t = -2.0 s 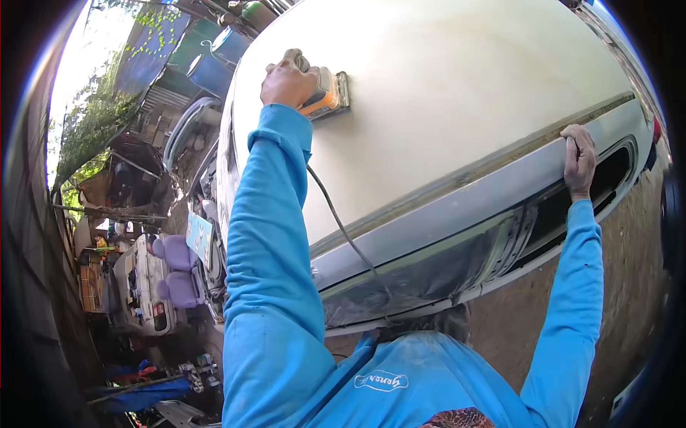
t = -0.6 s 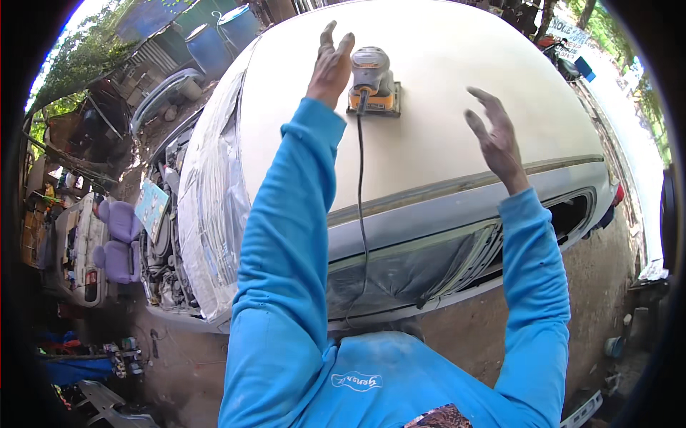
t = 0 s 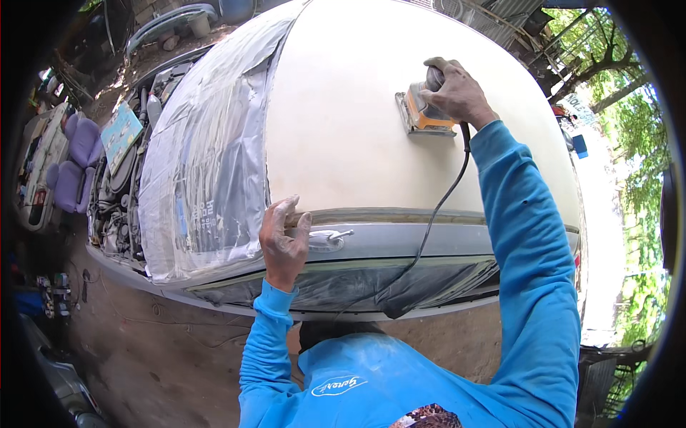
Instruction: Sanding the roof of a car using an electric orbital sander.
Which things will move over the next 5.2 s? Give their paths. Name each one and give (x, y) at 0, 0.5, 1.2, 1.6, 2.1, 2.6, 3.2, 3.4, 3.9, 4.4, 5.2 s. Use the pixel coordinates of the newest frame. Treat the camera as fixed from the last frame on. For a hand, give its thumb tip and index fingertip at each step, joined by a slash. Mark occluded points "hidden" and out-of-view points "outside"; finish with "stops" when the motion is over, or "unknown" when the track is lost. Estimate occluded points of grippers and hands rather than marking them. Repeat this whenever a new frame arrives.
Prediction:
orange and grey corded electric sander: (429, 105) (392, 75) (364, 86) (344, 84) (340, 118) (442, 122) (550, 173) (535, 155) (408, 104) (322, 110) (543, 176)
left hand: (308, 217)/(298, 201) (306, 213)/(297, 198) (310, 212)/(302, 197) (311, 211)/(303, 197) (308, 132)/(280, 101) (432, 74)/(423, 64) (535, 128)/(528, 118) (521, 111)/(512, 103) (401, 53)/(392, 47) (295, 67)/(300, 62) (535, 154)/(528, 137)
right hand: (426, 93)/(426, 66) (409, 59)/(408, 41) (392, 80)/(388, 55) (373, 72)/(370, 48) (316, 88)/(327, 73) (387, 86)/(394, 71) (500, 120)/(504, 112) (482, 105)/(487, 97) (363, 71)/(369, 62) (274, 100)/(273, 84) (492, 139)/(504, 128)

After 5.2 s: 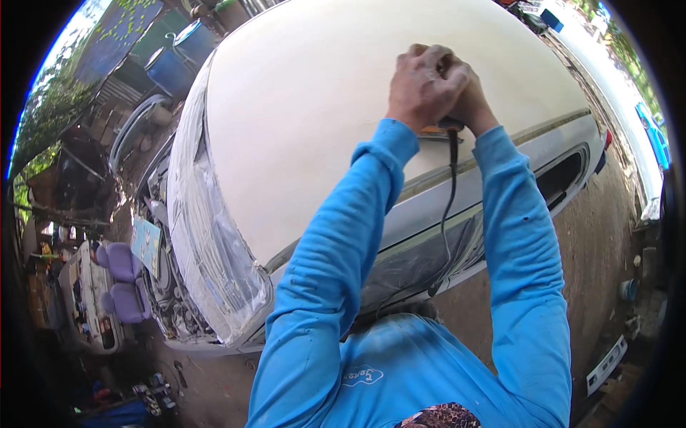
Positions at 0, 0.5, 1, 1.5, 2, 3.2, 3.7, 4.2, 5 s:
orange and grey corded electric sander: (441, 109) (332, 144) (252, 204) (382, 151) (383, 149) (265, 213) (261, 183) (252, 173) (248, 147)
left hand: (461, 71)/(446, 56) (332, 101)/(322, 86) (214, 189)/(214, 173) (389, 111)/(378, 93) (394, 118)/(374, 93) (241, 184)/(230, 165) (216, 170)/(221, 155) (209, 161)/(215, 147) (242, 140)/(220, 118)
right hand: (414, 84)/(422, 63) (306, 126)/(309, 104) (227, 214)/(218, 197) (349, 136)/(350, 109) (353, 139)/(357, 104) (239, 201)/(235, 187) (233, 198)/(229, 183) (221, 172)/(218, 160) (360, 77)/(355, 66)

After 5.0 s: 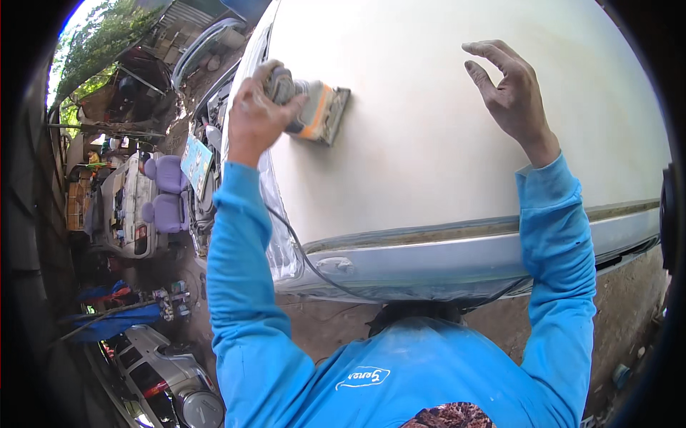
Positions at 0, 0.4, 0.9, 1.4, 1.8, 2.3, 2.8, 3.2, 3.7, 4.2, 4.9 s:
orange and grey corded electric sander: (309, 107) (294, 149) (300, 119) (316, 133) (318, 141) (335, 145) (306, 182) (313, 95) (329, 154) (293, 98) (316, 77)
left hand: (302, 98)/(277, 67) (288, 143)/(261, 111) (294, 114)/(267, 85) (307, 131)/(280, 97) (308, 140)/(280, 103) (322, 141)/(295, 101) (300, 176)/(266, 143) (309, 91)/(283, 62) (321, 149)/(291, 110) (293, 88)/(264, 65) (316, 69)/(289, 41)
right hand: (469, 58)/(465, 42) (460, 66)/(458, 52) (464, 67)/(461, 55) (461, 69)/(458, 56) (458, 68)/(457, 57) (460, 69)/(460, 55) (463, 60)/(462, 50) (468, 65)/(468, 56) (465, 64)/(465, 54) (471, 59)/(472, 51) (471, 62)/(472, 54)

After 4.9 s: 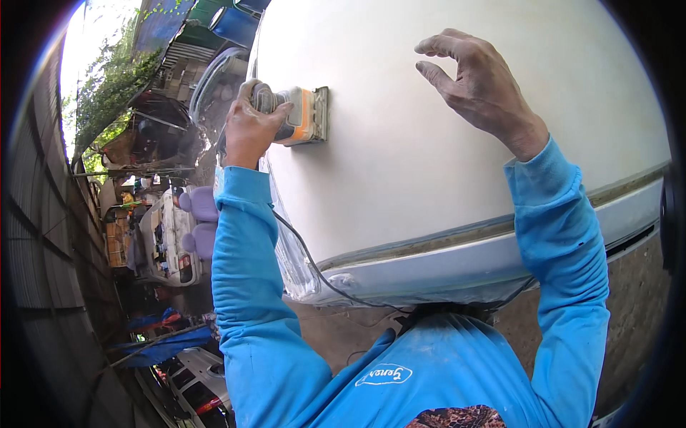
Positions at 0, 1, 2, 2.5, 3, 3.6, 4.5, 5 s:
orange and grey corded electric sander: (293, 112) (292, 114) (313, 107) (269, 145) (307, 161) (263, 151) (278, 169) (266, 119)
left hand: (289, 106)/(260, 85) (287, 105)/(259, 85) (307, 103)/(275, 72) (264, 139)/(238, 126) (301, 161)/(270, 128) (257, 144)/(233, 134) (271, 170)/(245, 147) (261, 118)/(241, 101)

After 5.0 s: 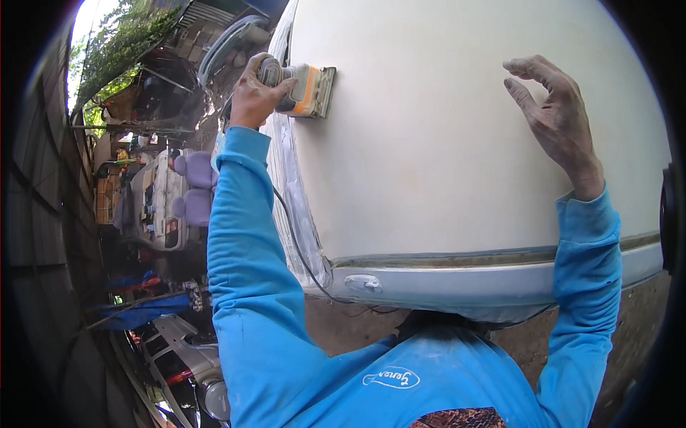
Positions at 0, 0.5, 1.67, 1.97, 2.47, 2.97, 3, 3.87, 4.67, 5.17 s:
orange and grey corded electric sander: (300, 87) (315, 87) (299, 74) (323, 119) (338, 26) (300, 86) (304, 90) (337, 21) (341, 34) (325, 41)
left hand: (295, 84)/(273, 62) (304, 81)/(286, 54) (294, 65)/(268, 46) (314, 115)/(288, 82) (336, 13)/outside (297, 75)/(268, 57) (301, 79)/(272, 60) (336, 4)/outside (341, 16)/outside (322, 28)/(299, 4)
right hand: (508, 79)/(507, 66) (510, 81)/(509, 68) (512, 78)/(513, 67) (508, 80)/(509, 69) (514, 85)/(514, 73) (509, 83)/(509, 69) (509, 83)/(508, 69) (517, 94)/(518, 80) (486, 125)/(491, 111) (499, 122)/(501, 110)

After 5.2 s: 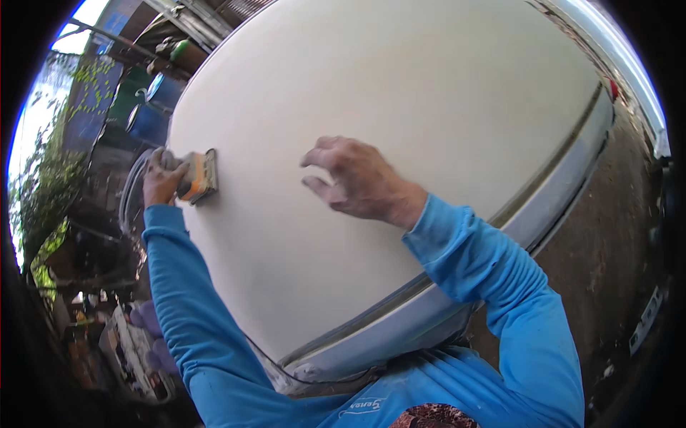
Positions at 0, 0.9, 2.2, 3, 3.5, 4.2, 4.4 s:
orange and grey corded electric sander: (192, 174) (207, 182) (230, 228) (230, 209) (198, 207) (230, 183) (201, 180)
left hand: (185, 165)/(164, 149) (198, 180)/(179, 152) (225, 235)/(197, 200) (223, 208)/(192, 176) (192, 201)/(166, 187) (222, 180)/(193, 153) (196, 172)/(170, 156)
right hand: (309, 179)/(310, 167) (298, 138)/(297, 126) stops

